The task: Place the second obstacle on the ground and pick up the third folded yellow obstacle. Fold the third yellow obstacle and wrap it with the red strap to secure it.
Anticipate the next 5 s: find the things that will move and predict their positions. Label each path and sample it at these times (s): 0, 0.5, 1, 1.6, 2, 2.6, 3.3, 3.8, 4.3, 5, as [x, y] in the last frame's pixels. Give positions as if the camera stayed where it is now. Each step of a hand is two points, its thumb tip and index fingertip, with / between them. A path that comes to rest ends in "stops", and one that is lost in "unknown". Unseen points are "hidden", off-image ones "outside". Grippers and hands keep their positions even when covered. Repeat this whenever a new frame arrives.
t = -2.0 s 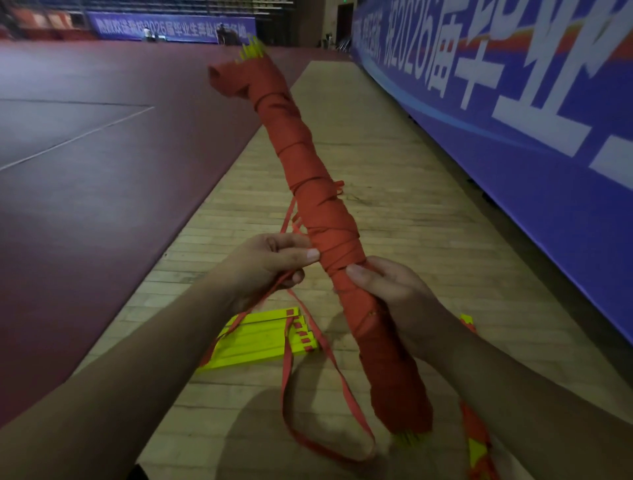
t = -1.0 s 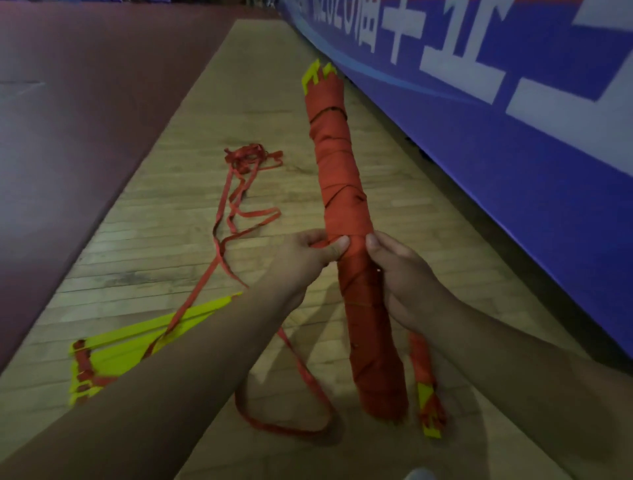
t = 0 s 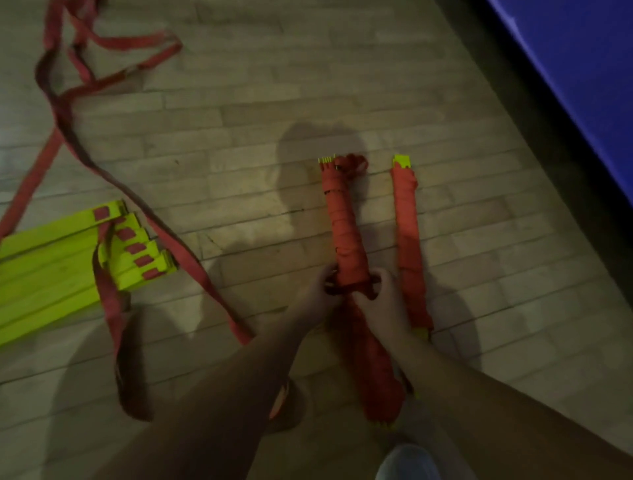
yellow slat ladder with long red strap: [49, 277] [49, 277] [42, 290] [66, 325] [79, 337] [76, 274] [158, 292] [178, 283] [151, 252] [148, 284]
left hand: [340, 301]/[333, 269] [150, 281]/[154, 273] [65, 332]/[39, 294] [34, 410]/[36, 345] outside outside unknown
right hand: [352, 298]/[364, 277] [227, 279]/[252, 253] [115, 315]/[101, 278] [210, 310]/[212, 307] [146, 317]/[172, 304] outside/[62, 150] unknown

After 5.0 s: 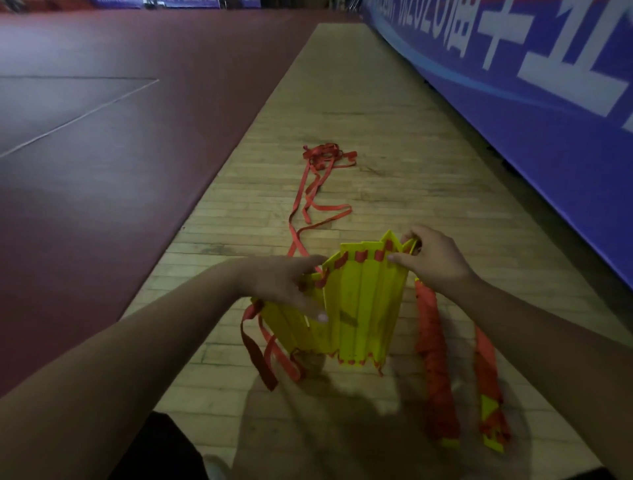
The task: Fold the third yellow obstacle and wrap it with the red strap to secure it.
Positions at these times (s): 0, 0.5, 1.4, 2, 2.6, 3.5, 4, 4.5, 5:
yellow slat ladder with long red strap: [341, 307] [323, 298] [311, 314] [306, 313] [304, 307] [306, 316] [299, 330] [339, 310] [340, 291]
left hand: [325, 318]/[333, 267] [272, 238]/[285, 226] [325, 268]/[319, 259] [322, 263]/[317, 258] [326, 241]/[323, 237] [308, 244]/[310, 243] [307, 224]/[298, 227] [300, 243]/[288, 222] [298, 204]/[290, 214]
right hand: [388, 260]/[401, 249] [394, 258]/[402, 246] [342, 272]/[336, 256] [332, 282]/[326, 269] [325, 295]/[326, 282] [336, 273]/[324, 249] [316, 288]/[310, 265] [342, 260]/[332, 246] [352, 234]/[347, 214]

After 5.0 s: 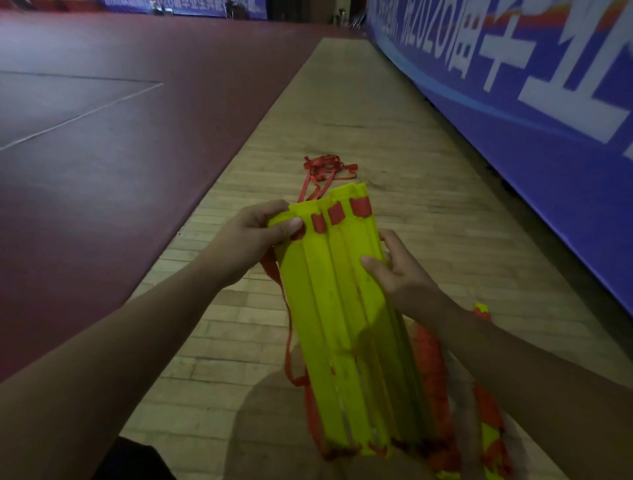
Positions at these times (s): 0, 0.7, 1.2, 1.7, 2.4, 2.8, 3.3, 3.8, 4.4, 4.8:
yellow slat ladder with long red strap: [346, 317] [350, 331] [363, 330] [362, 342] [357, 323] [352, 324] [347, 313] [370, 314] [409, 255] [435, 255]
left hand: [306, 223]/[296, 233] [311, 214]/[310, 225] [320, 241]/[318, 236] [346, 238]/[317, 221] [289, 202]/[275, 199] [278, 216]/[247, 221] [263, 204]/[255, 208] [256, 196]/[267, 212] [336, 306]/[333, 322] [353, 340]/[335, 320]
right hand: [360, 255]/[355, 234] [327, 286]/[334, 245] [336, 277]/[342, 246] [330, 307]/[328, 268] [332, 316]/[334, 271] [343, 329]/[330, 279] [324, 319]/[318, 266] [350, 318]/[338, 268] [393, 233]/[398, 231] [435, 222]/[437, 227]

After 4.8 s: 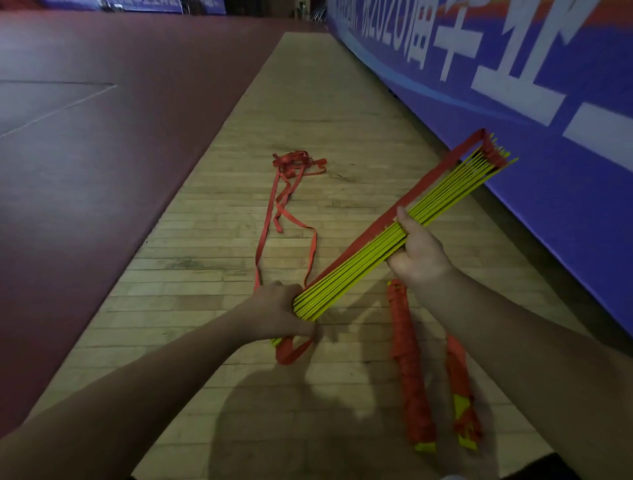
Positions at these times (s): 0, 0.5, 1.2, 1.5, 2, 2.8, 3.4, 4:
yellow slat ladder with long red strap: [391, 240] [346, 266] [347, 321] [345, 318] [351, 316] [345, 303] [325, 306] [277, 315]
left hand: [320, 329]/[301, 312] [273, 293]/[267, 268] [271, 303]/[277, 268] [260, 281]/[258, 262] [233, 220]/[236, 229] [271, 242]/[280, 237] [275, 210]/[271, 230] [269, 275]/[259, 270]
right hand: [390, 210]/[391, 214] [348, 264]/[354, 281] [311, 310]/[305, 312] [314, 307]/[308, 306] [320, 297]/[310, 300] [313, 261]/[308, 272] [291, 270]/[287, 258] [265, 307]/[270, 292]

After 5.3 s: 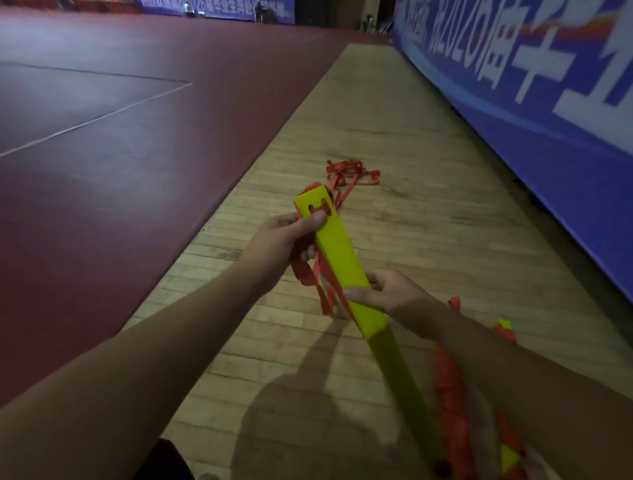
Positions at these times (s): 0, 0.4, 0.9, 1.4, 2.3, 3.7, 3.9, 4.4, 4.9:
yellow slat ladder with long red strap: [368, 315] [391, 320] [382, 322] [366, 325] [364, 322] [376, 313] [378, 315] [366, 308] [387, 306]
left hand: [326, 217]/[326, 234] [344, 221]/[337, 249] [328, 205]/[325, 232] [334, 201]/[335, 229] [336, 219]/[331, 240] [342, 210]/[329, 246] [341, 208]/[335, 247] [344, 209]/[334, 234] [347, 229]/[338, 254]
right hand: [338, 291]/[336, 285] [358, 295]/[360, 279] [357, 286]/[357, 285] [373, 269]/[343, 287] [366, 271]/[367, 282] [349, 300]/[340, 284] [344, 294]/[343, 280] [349, 299]/[352, 276] [353, 285]/[365, 280]

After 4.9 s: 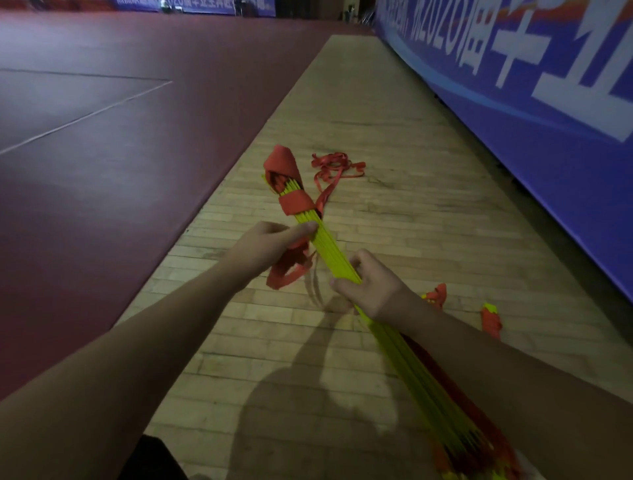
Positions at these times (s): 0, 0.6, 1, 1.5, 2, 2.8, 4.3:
yellow slat ladder with long red strap: [361, 297] [344, 302] [336, 303] [349, 305] [354, 301] [360, 302] [354, 309]
left hand: [317, 221]/[312, 248] [299, 202]/[300, 233] [298, 195]/[311, 222] [318, 214]/[315, 237] [312, 201]/[308, 242] [314, 200]/[322, 227] [299, 199]/[299, 231]
right hand: [327, 278]/[339, 272] [340, 256]/[330, 281] [338, 255]/[311, 274] [327, 279]/[326, 280] [325, 276]/[324, 276] [327, 286]/[327, 267] [317, 301]/[326, 269]

